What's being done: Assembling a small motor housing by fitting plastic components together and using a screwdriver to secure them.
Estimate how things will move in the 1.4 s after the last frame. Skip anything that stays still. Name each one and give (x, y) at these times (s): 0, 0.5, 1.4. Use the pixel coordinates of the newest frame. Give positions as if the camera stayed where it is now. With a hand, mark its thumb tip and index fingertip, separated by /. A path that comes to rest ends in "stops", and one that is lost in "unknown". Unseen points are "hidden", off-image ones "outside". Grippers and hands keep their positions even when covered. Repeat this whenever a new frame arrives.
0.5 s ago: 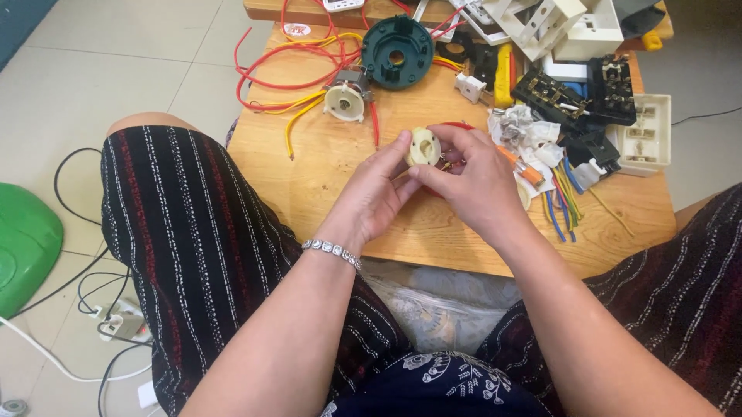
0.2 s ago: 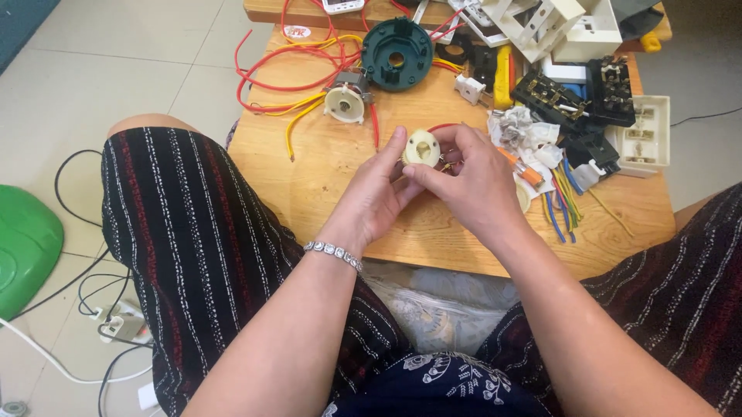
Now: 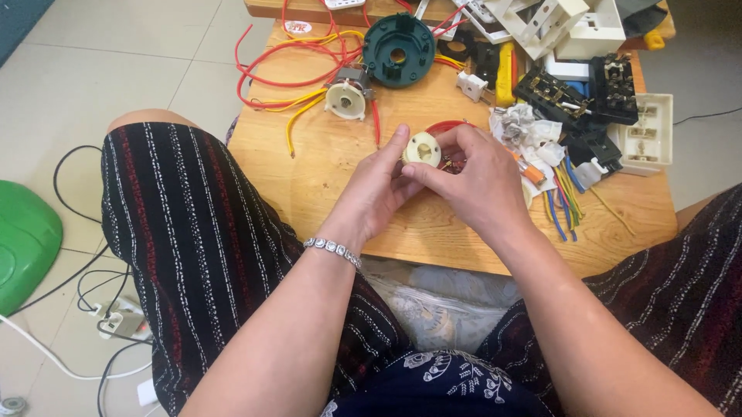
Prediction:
left hand: (402, 121)/(416, 141) (398, 133)/(415, 126) (372, 120)/(336, 90)
right hand: (412, 174)/(434, 150) (416, 173)/(434, 114) (427, 165)/(433, 148)

